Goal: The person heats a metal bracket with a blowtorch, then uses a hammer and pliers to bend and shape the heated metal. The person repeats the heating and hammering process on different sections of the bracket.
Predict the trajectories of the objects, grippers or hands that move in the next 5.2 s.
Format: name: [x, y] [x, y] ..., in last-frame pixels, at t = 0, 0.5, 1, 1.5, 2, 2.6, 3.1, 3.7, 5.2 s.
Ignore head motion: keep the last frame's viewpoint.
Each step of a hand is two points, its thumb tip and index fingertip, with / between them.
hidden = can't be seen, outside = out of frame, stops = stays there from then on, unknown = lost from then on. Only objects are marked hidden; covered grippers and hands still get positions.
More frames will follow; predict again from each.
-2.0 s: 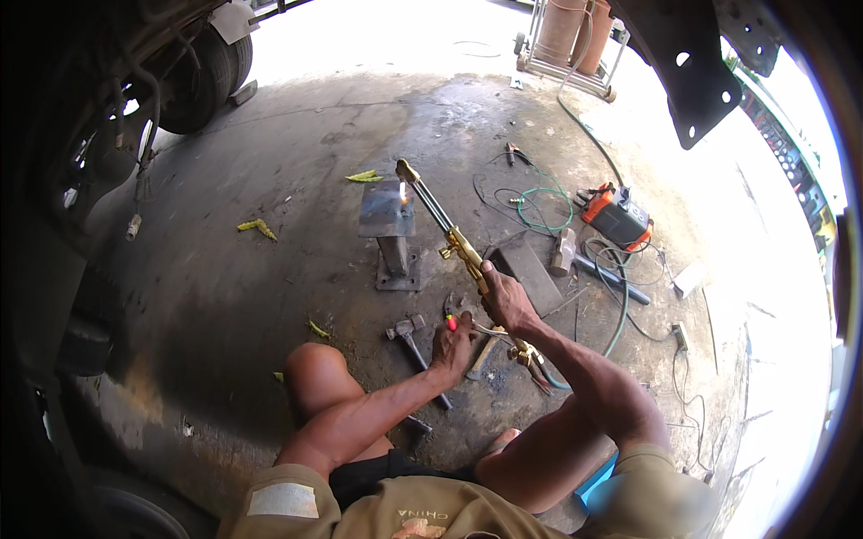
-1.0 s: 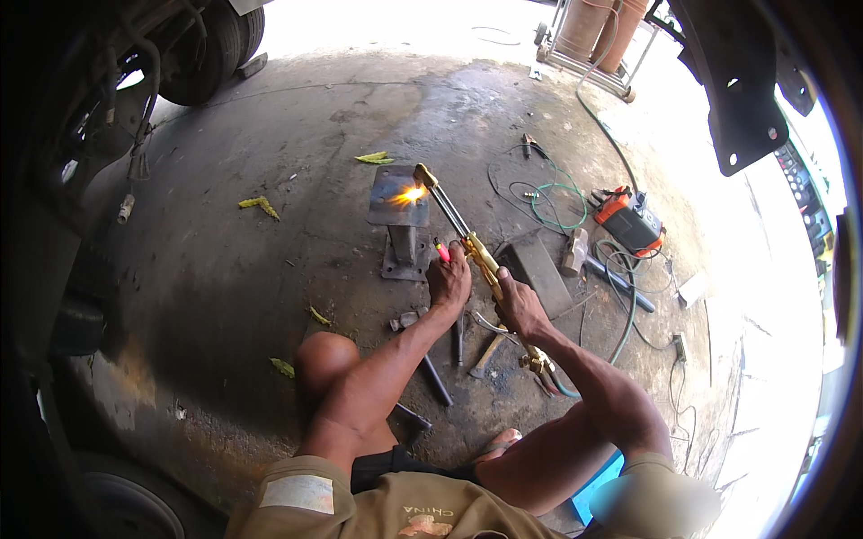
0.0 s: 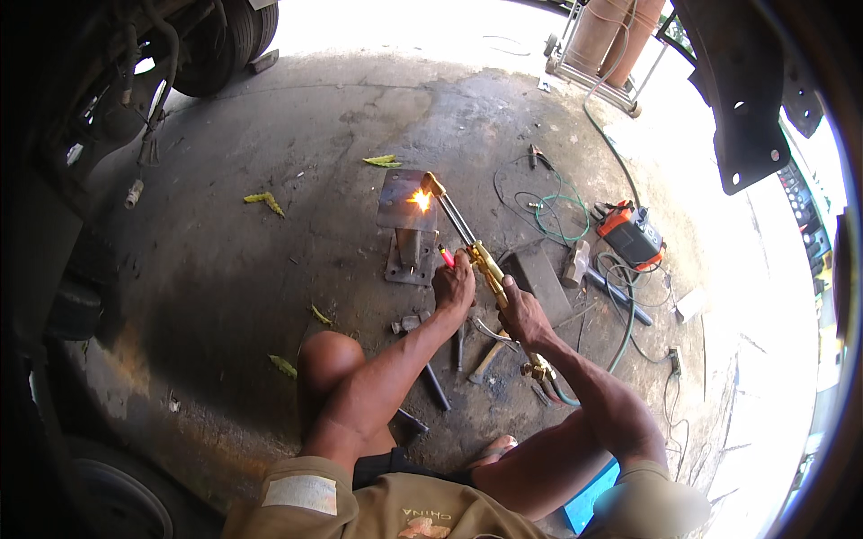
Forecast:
pink-red lighter: [448, 259] [446, 257] [444, 288] [493, 357] [496, 355] [500, 358] [501, 358] [501, 357] [448, 268]
left hand: [458, 249]/[469, 278] [455, 249]/[468, 275] [459, 275]/[471, 303] [509, 360]/[509, 367] [519, 360]/[530, 363] [520, 360]/[529, 370] [520, 360]/[527, 371] [520, 359]/[526, 371] [465, 253]/[475, 282]

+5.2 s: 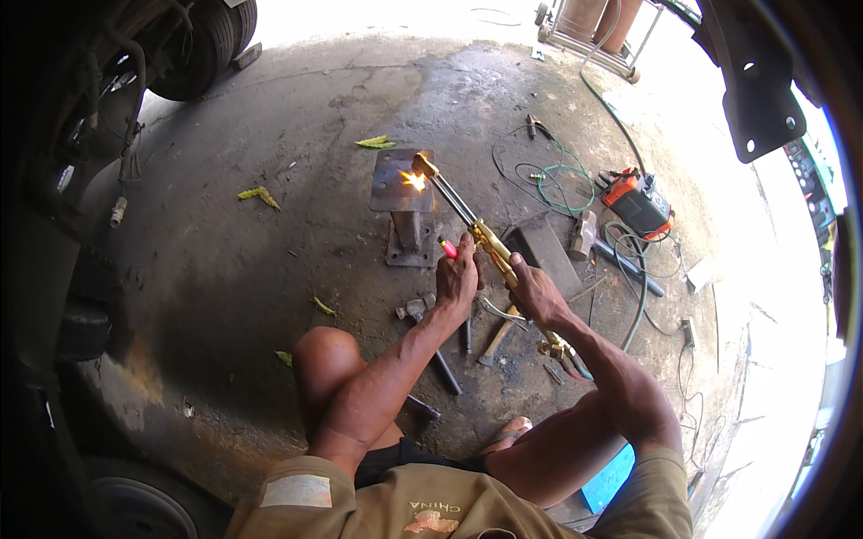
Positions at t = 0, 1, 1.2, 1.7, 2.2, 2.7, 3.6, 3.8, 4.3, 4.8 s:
pink-red lighter: [449, 249] [455, 259] [455, 258] [455, 259] [455, 257] [451, 255] [450, 261] [471, 294] [513, 335] [517, 334]
left hand: [465, 232]/[478, 262] [472, 242]/[480, 271] [470, 242]/[479, 271] [471, 243]/[482, 271] [472, 240]/[482, 270] [466, 239]/[480, 267] [460, 243]/[484, 271] [487, 286]/[496, 308] [536, 343]/[546, 343] [540, 339]/[552, 340]

